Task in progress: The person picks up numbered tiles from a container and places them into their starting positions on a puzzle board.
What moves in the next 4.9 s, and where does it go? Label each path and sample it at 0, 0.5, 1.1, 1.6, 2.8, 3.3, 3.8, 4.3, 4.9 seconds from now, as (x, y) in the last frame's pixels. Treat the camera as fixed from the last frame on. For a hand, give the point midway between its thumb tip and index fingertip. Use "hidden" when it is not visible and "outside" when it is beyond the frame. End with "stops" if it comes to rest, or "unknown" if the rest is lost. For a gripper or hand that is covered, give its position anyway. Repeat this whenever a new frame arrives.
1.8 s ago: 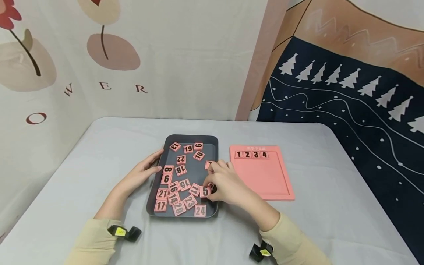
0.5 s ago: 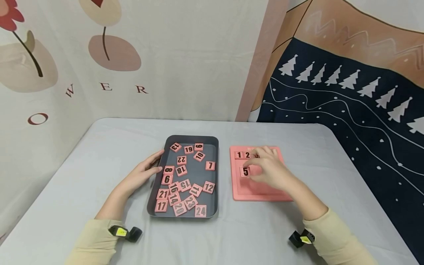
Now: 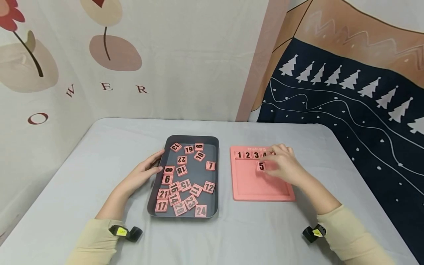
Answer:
pink number 5 tile: (261, 166) (273, 160) (274, 155) stops
right hand: (256, 167) (267, 161) (270, 156) (270, 156) (222, 161) (192, 173) (168, 180) (161, 180) (161, 181)

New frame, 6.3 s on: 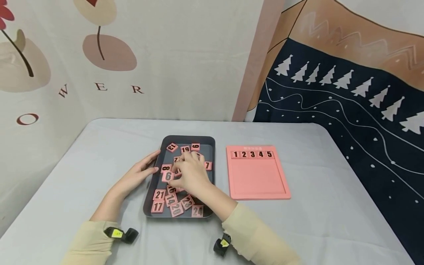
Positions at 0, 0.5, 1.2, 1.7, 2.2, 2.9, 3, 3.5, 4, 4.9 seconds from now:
pink number 6 tile: (168, 177) (190, 168) (226, 158) (236, 160) stops
right hand: (164, 178) (186, 171) (223, 160) (232, 161) (233, 163) (227, 160) (223, 159) (203, 162) (198, 168) (197, 167)

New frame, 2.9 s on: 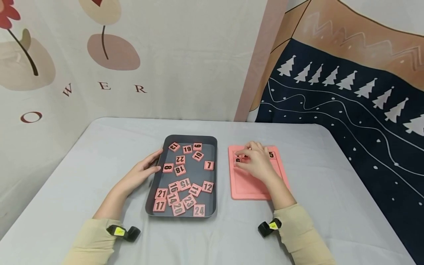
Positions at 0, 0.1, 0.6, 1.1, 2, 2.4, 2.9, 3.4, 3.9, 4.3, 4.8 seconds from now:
pink number 7 tile: (209, 166) (209, 166) (209, 166) (208, 166) (207, 166) (207, 162) (216, 161) (235, 159) (248, 162) stops
right hand: (229, 159) (225, 159) (205, 162) (200, 167) (199, 167) (199, 164) (208, 162) (228, 161) (240, 164) stops

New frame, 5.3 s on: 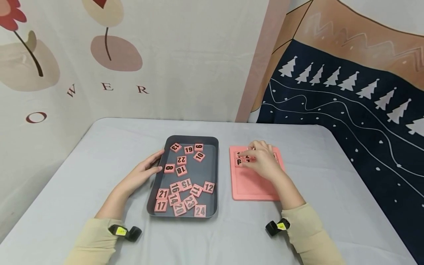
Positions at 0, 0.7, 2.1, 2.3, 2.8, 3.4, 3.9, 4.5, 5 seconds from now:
right hand: (234, 161) (205, 165) (165, 171) (164, 171) (164, 172) (165, 166) stops

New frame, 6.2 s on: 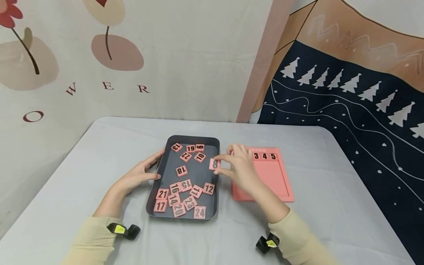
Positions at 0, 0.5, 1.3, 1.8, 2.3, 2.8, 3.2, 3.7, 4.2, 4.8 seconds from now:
pink number 8 tile: (215, 164) (237, 162) (257, 159) (258, 164) stops
right hand: (209, 167) (231, 164) (251, 160) (253, 163) (251, 162) (245, 158) (227, 153) (199, 148) (195, 149) (195, 151)

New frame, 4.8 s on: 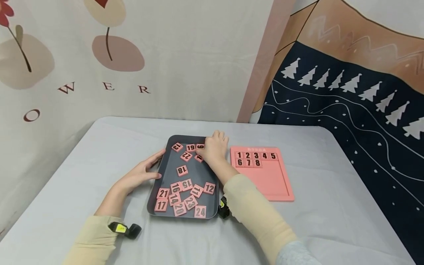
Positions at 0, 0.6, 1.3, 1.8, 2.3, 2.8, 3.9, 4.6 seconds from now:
pink number 9 tile: (200, 146) (201, 147) (200, 146) (207, 147) (229, 153) (252, 157) (266, 163) hidden
right hand: (195, 150) (196, 150) (196, 148) (203, 151) (226, 155) (249, 160) (263, 164) (252, 159)

